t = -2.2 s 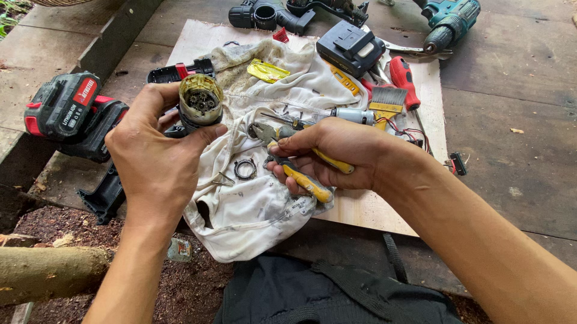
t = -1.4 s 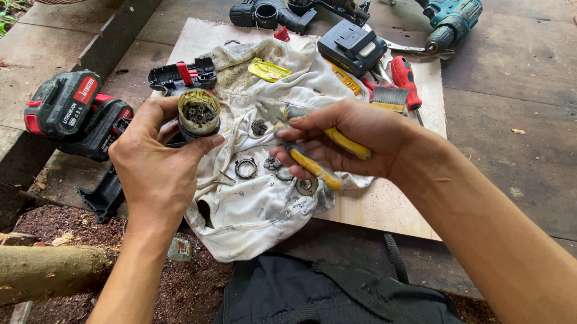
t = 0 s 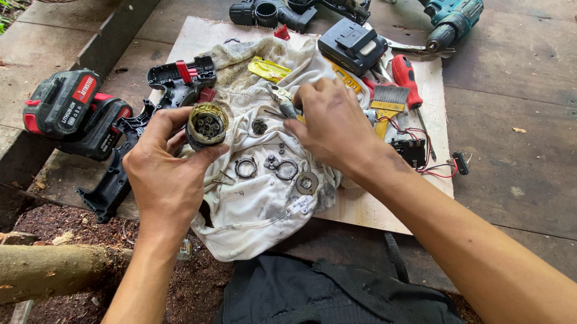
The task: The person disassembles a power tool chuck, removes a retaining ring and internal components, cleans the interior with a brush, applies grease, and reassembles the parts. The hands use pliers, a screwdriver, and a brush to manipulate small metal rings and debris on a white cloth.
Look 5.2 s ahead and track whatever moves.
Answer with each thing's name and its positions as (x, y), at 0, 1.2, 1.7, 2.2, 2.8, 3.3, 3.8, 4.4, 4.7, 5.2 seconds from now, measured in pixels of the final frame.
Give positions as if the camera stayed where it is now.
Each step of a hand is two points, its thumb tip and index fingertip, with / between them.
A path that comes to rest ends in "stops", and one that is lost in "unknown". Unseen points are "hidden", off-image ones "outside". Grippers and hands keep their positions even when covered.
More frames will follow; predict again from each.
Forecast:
yellow and grey handled pliers: (287, 103) (306, 108) stops
right hand: (287, 124)/(302, 104) (235, 126)/(232, 129) (232, 132)/(222, 128) (239, 133)/(234, 123) (226, 118)/(217, 110) (230, 136)/(220, 125) (243, 138)/(226, 118) (234, 138)/(217, 124) (237, 134)/(223, 122) (221, 123)/(214, 115)

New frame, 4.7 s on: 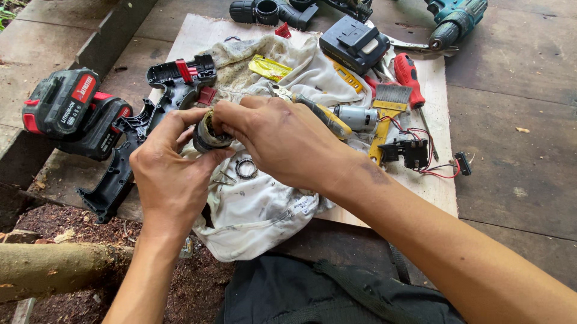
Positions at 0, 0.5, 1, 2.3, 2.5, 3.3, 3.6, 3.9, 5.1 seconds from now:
right hand: (237, 135)/(223, 123) (221, 124)/(214, 116) (220, 121)/(215, 118) (221, 131)/(224, 128) (218, 131)/(225, 124) (228, 132)/(229, 121) (228, 131)/(218, 120) (227, 134)/(215, 120) (231, 142)/(220, 127)

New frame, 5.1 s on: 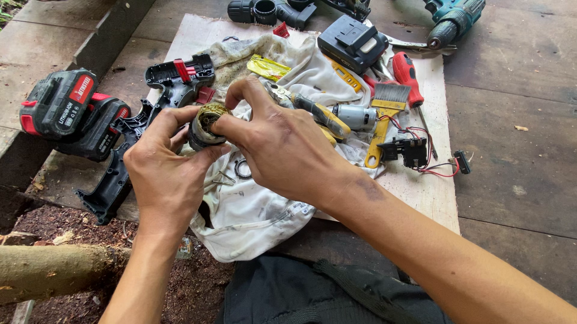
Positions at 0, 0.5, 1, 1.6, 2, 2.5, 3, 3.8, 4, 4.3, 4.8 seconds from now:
right hand: (231, 142)/(219, 127) (240, 139)/(225, 125) (232, 138)/(228, 126) (252, 92)/(261, 89) (239, 114)/(246, 105) (232, 95)/(234, 91) (243, 83)/(239, 77) (237, 128)/(213, 118) (232, 123)/(210, 125) (222, 127)/(220, 132) (225, 133)/(228, 128)

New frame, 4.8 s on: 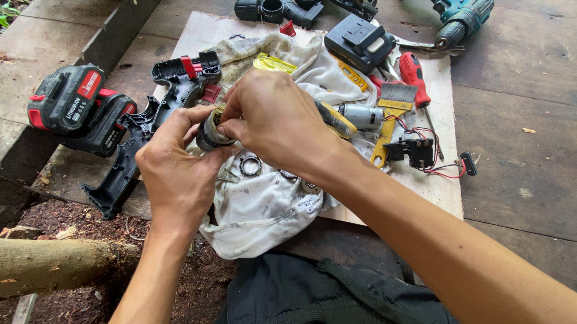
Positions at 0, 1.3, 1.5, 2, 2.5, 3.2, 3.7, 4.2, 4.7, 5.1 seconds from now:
greasy cylindrical chuck gearbox housing: (213, 130) (211, 125) (215, 127) (214, 125) (203, 124) (202, 121) (205, 120) (209, 122) (216, 124) (215, 125)
yellow and grey handled pliers: (329, 114) (329, 114) (329, 114) (329, 114) (308, 106) (291, 100) (277, 104) (259, 123) stops
left hand: (239, 140)/(216, 109) (233, 133)/(212, 107) (236, 137)/(213, 105) (234, 137)/(212, 109) (223, 141)/(197, 112) (222, 137)/(196, 111) (226, 136)/(199, 110) (230, 138)/(206, 109) (234, 138)/(213, 107) (232, 139)/(213, 110)
right hand: (231, 131)/(235, 125) (224, 122)/(222, 110) (232, 119)/(225, 114) (226, 121)/(221, 110) (269, 110)/(289, 90) (294, 125)/(314, 107) (279, 139)/(297, 120) (304, 127)/(287, 117) (323, 129)/(317, 128) (322, 140)/(320, 136)

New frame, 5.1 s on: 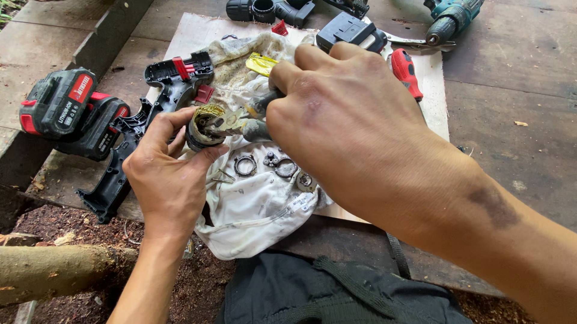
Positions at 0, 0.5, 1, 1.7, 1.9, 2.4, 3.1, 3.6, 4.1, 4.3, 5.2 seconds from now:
greasy cylindrical chuck gearbox housing: (206, 127) (210, 130) (211, 130) (212, 131) (214, 131) (213, 129) (214, 130) (211, 131) (198, 116) (199, 119) (202, 132)
yellow and grey handled pliers: (248, 122) (243, 124) (242, 121) (252, 114) (253, 111) (256, 110) (248, 110) (251, 112) (270, 89) (268, 101) hidden
left hand: (224, 141)/(204, 112) (230, 142)/(208, 112) (229, 141)/(209, 112) (232, 142)/(211, 111) (233, 144)/(211, 114) (233, 141)/(211, 110) (236, 141)/(213, 113) (230, 141)/(210, 111) (218, 133)/(195, 103) (219, 134)/(195, 106) (228, 136)/(204, 109)
right hand: (312, 139)/(310, 135) (302, 137)/(300, 133) (303, 116)/(312, 113) (312, 122)/(316, 120) (308, 122)/(314, 119) (328, 129)/(316, 117) (320, 126)/(308, 113) (323, 126)/(325, 113) (299, 106)/(300, 98) (281, 124)/(292, 105) (219, 115)/(213, 110)

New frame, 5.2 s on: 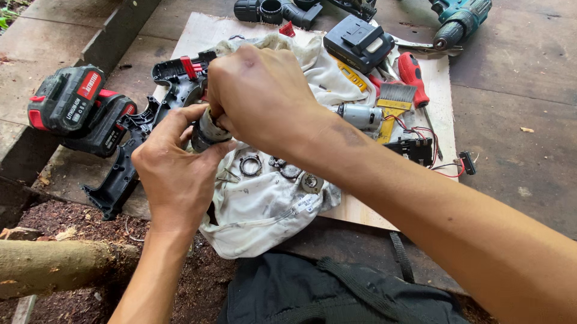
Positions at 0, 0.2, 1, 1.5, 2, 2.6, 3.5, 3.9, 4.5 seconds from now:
greasy cylindrical chuck gearbox housing: (210, 129) (211, 129) (210, 128) (207, 127) (211, 122) (216, 118) stops
yellow and grey handled pliers: hidden hidden hidden (248, 87) (265, 94) (286, 103) (283, 88) (283, 87) hidden
thin metal screwdriver: hidden hidden hidden hidden hidden hidden (285, 112) (282, 114) (254, 86)
left hand: (236, 134)/(213, 106) (237, 136)/(215, 108) (232, 135)/(214, 106) (223, 144)/(198, 110) (232, 135)/(208, 106) (234, 133)/(212, 103) stops
right hand: (227, 112)/(221, 108) (231, 116)/(221, 111) (229, 119)/(222, 110) (256, 102)/(258, 97) (254, 100)/(251, 97) (290, 90)/(290, 86) (293, 105)/(303, 82) (294, 116)/(302, 104) (264, 84)/(268, 86)

